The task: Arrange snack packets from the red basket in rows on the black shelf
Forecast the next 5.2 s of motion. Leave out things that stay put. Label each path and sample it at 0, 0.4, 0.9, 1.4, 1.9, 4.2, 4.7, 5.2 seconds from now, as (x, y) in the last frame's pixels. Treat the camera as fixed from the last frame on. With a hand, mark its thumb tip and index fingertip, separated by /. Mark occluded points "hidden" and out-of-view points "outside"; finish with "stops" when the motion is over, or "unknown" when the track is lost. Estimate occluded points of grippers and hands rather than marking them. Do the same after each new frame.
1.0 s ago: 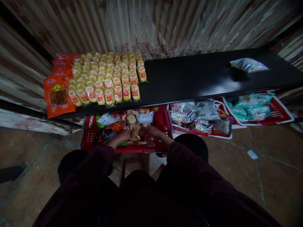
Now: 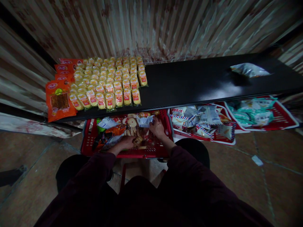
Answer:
yellow cake packet with red label: hidden hidden (139, 142) (139, 142) (139, 142) (139, 133) (137, 134) (137, 134)
pale blue and white snack packet: (145, 122) (138, 122) (136, 124) (139, 123) stops
left hand: (134, 145)/(136, 141) (136, 144)/(137, 140) (135, 144)/(136, 143) (134, 146)/(137, 145) (132, 141)/(134, 142) (135, 131)/(135, 129) (134, 133)/(131, 131) (133, 132)/(131, 130)
right hand: (150, 124)/(152, 119) (143, 130)/(142, 121) (144, 132)/(139, 128) (146, 131)/(143, 131) (137, 137)/(139, 140) (140, 128)/(139, 127) (139, 134)/(136, 127) (138, 129)/(137, 128)

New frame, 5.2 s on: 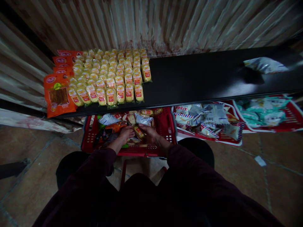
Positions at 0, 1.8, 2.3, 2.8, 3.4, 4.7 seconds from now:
yellow cake packet with red label: (139, 132) (141, 130) (140, 131) (138, 129) (135, 126) (141, 128)
left hand: (135, 130)/(133, 128) (136, 137)/(137, 136) (133, 138)/(136, 140) (134, 128)/(135, 127) (136, 131)/(135, 124) (140, 134)/(136, 124)
right hand: (140, 127)/(139, 126) (143, 127)/(142, 127) (142, 127)/(141, 127) (140, 125)/(139, 124) (140, 125)/(139, 123) (147, 134)/(146, 128)

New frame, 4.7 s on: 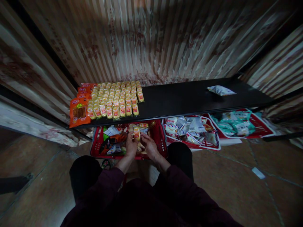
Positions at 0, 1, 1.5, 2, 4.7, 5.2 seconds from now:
yellow cake packet with red label: (137, 133) (139, 131) (141, 133) (142, 127) (144, 102) (142, 101)
right hand: (142, 138)/(141, 134) (145, 136)/(142, 130) (146, 134)/(144, 129) (146, 132)/(143, 127) (146, 106)/(146, 103) (145, 105)/(144, 102)

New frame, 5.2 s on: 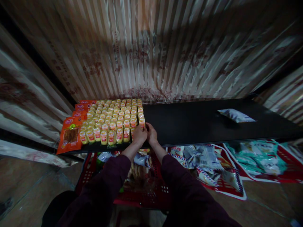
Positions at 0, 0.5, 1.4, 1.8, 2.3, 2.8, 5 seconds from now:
left hand: (145, 129)/(144, 127) (145, 130)/(146, 127) (142, 132)/(143, 123) (141, 132)/(143, 123) (144, 132)/(145, 122) (144, 130)/(144, 120) (141, 128)/(140, 119)
right hand: (145, 129)/(144, 124) (145, 128)/(145, 124) (145, 117)/(142, 115) (144, 117)/(142, 115) (149, 117)/(145, 116) (147, 109)/(146, 108) (143, 109)/(141, 106)

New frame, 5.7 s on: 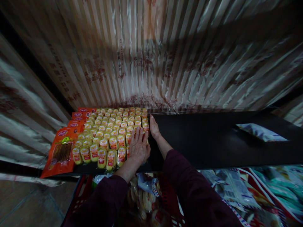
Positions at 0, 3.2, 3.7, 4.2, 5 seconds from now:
left hand: (149, 146)/(147, 132) (145, 134)/(142, 123) stops

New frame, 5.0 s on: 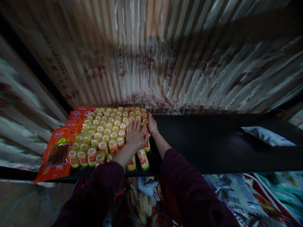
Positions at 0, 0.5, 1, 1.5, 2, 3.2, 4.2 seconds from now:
left hand: (149, 134)/(146, 124) (146, 139)/(144, 129) (134, 158)/(131, 144) (137, 173)/(135, 156) (136, 172)/(135, 156) (140, 162)/(143, 150) (141, 164)/(143, 151)
right hand: (150, 114)/(148, 113) (152, 124)/(151, 120) (142, 147)/(143, 134) (138, 163)/(145, 149) (143, 158)/(151, 144) (147, 152)/(152, 142) (146, 148)/(147, 139)

